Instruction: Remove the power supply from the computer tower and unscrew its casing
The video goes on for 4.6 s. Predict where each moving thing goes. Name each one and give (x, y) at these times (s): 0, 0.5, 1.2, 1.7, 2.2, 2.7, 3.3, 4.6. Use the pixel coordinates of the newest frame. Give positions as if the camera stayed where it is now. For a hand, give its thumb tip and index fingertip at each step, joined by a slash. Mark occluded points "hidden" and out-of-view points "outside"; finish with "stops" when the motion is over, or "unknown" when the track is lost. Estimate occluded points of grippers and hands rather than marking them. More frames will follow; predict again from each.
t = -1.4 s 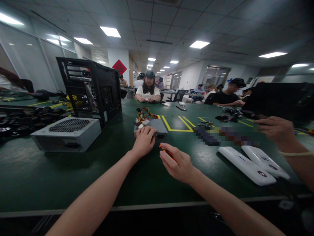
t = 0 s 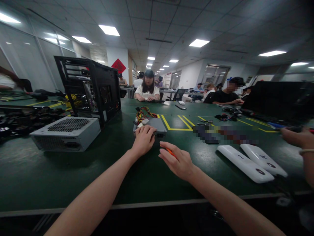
orange and black screwdriver: (166, 149) (166, 149) (164, 144) (167, 147) (169, 147) (166, 148) (165, 153) (161, 157)
right hand: (164, 157)/(160, 153) (164, 157)/(160, 152) (167, 152)/(164, 145) (168, 152)/(165, 146) (168, 152)/(168, 147) (165, 157)/(164, 154) (164, 165)/(162, 154) (157, 173)/(159, 160)

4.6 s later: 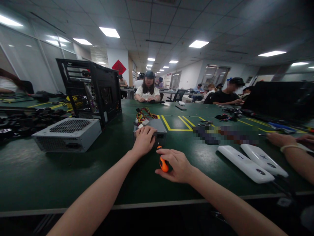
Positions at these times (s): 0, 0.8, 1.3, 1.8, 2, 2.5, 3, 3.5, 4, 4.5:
orange and black screwdriver: (161, 157) (161, 158) (162, 156) (162, 157) (157, 158) (159, 154) (165, 152) (167, 148) stops
right hand: (158, 173)/(159, 160) (158, 172)/(158, 162) (158, 168)/(160, 159) (159, 171)/(158, 160) (157, 173)/(155, 162) (159, 164)/(156, 159) (165, 159)/(163, 153) (167, 157)/(165, 153) (168, 154)/(167, 149) (168, 155)/(164, 150)

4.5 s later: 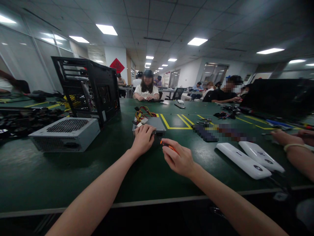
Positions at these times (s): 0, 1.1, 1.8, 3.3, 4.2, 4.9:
orange and black screwdriver: (166, 146) (165, 146) (166, 146) (168, 144) (163, 153) (172, 143)
right hand: (167, 153)/(163, 148) (165, 153)/(161, 146) (167, 150)/(165, 143) (169, 148)/(168, 141) (164, 163)/(159, 155) (169, 147)/(171, 144)

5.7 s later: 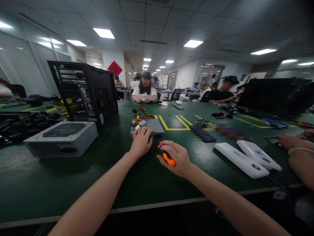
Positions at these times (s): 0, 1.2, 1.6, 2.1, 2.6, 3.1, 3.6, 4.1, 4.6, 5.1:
right hand: (160, 158)/(160, 151) (160, 173)/(159, 155) (163, 169)/(160, 155) (163, 166)/(164, 152) (163, 167)/(161, 153) (164, 165)/(160, 151) (163, 165)/(159, 151) (162, 167)/(157, 153) (161, 171)/(155, 156) (158, 168)/(155, 161)

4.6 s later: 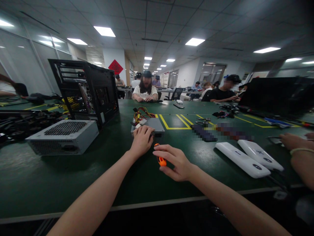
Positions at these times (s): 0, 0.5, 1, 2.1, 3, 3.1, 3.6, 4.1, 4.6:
orange and black screwdriver: (159, 155) (159, 152) (162, 150) (166, 146) (162, 149) (164, 150) (165, 149) (162, 153) (161, 153)
left hand: (152, 136)/(155, 131) (152, 136)/(155, 131) (152, 136)/(155, 131) (152, 137)/(155, 130) (153, 138)/(156, 137) (155, 140)/(157, 136) (156, 140)/(157, 139) (154, 141)/(157, 134) (150, 140)/(154, 130)
right hand: (161, 169)/(156, 155) (158, 166)/(156, 159) (164, 156)/(156, 155) (166, 151)/(167, 147) (164, 155)/(164, 147) (165, 155)/(164, 150) (166, 158)/(165, 148) (164, 160)/(162, 151) (162, 160)/(157, 153)

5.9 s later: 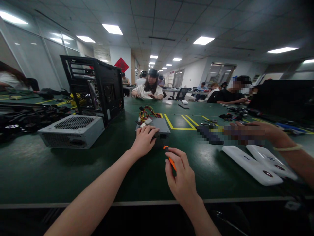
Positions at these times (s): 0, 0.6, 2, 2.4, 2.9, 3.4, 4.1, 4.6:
orange and black screwdriver: (169, 155) (169, 153) (166, 156) (163, 156) (167, 155) (170, 154) (171, 156) (169, 157)
right hand: (169, 162)/(166, 154) (169, 161)/(167, 151) (164, 168)/(162, 155) (162, 169)/(158, 158) (168, 163)/(165, 152) (171, 160)/(172, 153) (171, 161)/(171, 153) (169, 162)/(169, 151)

